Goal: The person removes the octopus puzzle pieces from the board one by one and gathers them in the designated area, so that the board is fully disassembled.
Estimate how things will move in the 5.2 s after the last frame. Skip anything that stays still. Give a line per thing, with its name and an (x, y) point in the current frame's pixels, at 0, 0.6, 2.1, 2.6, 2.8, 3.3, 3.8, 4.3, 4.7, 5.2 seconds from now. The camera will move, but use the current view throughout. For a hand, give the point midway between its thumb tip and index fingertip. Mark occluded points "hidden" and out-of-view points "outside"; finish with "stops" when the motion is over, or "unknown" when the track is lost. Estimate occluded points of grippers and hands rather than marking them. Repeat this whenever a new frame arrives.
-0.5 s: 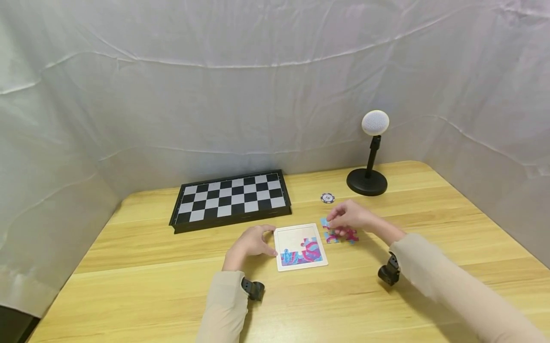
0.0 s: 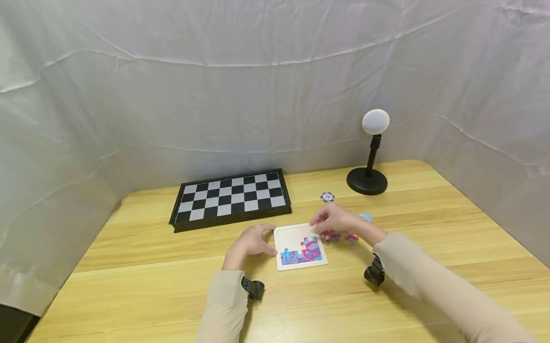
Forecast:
blue and pink edge puzzle piece: (310, 242) (309, 242) (310, 240) (312, 238) (314, 236) (330, 228) (351, 226) (368, 227) (370, 231) (370, 233)
right hand: (314, 229) (309, 240) (310, 241) (312, 232) (314, 230) (330, 223) (351, 219) (371, 222) (373, 228) (373, 229)

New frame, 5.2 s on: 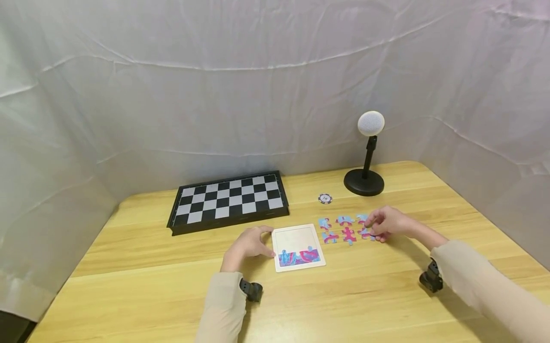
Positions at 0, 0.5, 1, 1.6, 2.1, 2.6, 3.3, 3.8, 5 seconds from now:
blue and purple corner puzzle piece: (286, 258) (286, 258) (286, 258) (286, 258) (286, 258) (286, 258) (286, 258) (286, 256) (299, 245)
right hand: (370, 229) (360, 222) (339, 219) (311, 228) (295, 241) (288, 252) (289, 255) (289, 252) (302, 236)

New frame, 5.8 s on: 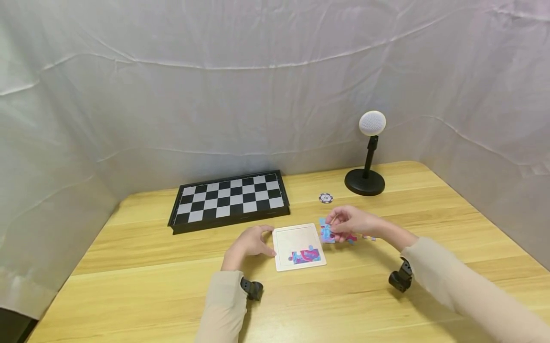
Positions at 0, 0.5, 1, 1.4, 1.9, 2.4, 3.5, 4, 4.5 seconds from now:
blue and purple corner puzzle piece: (327, 235) (334, 246) (335, 253) stops
right hand: (331, 228) (338, 238) (338, 245) (339, 245) (338, 244) (329, 238) (304, 250) (304, 255) (305, 255)

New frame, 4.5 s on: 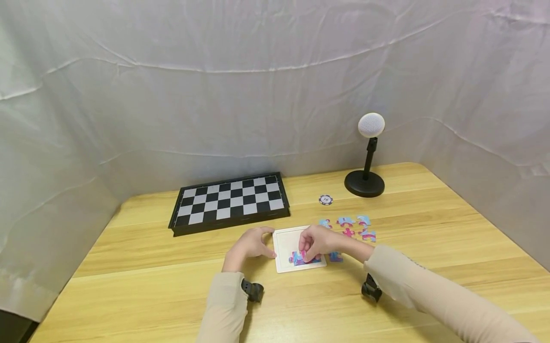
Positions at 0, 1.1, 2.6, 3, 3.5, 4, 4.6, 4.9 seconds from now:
pink, blue and purple edge puzzle piece: (300, 257) (308, 249) (353, 250) (353, 254) stops
right hand: (305, 256) (314, 242) (360, 244) (360, 248) (359, 246) (348, 243) (328, 243) (319, 246)

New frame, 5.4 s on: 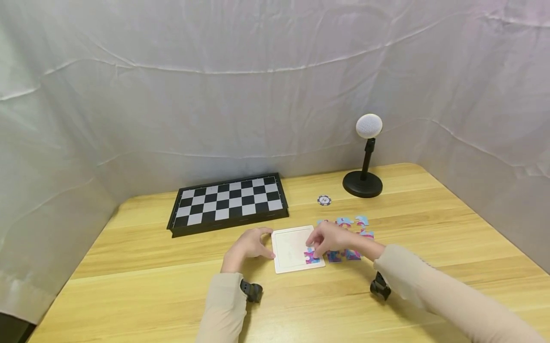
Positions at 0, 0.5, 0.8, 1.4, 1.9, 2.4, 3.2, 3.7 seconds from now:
pink and purple corner puzzle piece: (312, 257) (312, 256) (312, 256) (312, 255) (313, 255) (325, 248) (359, 244) (373, 250)
right hand: (312, 251) (312, 253) (313, 252) (314, 248) (315, 246) (326, 240) (360, 235) (375, 242)

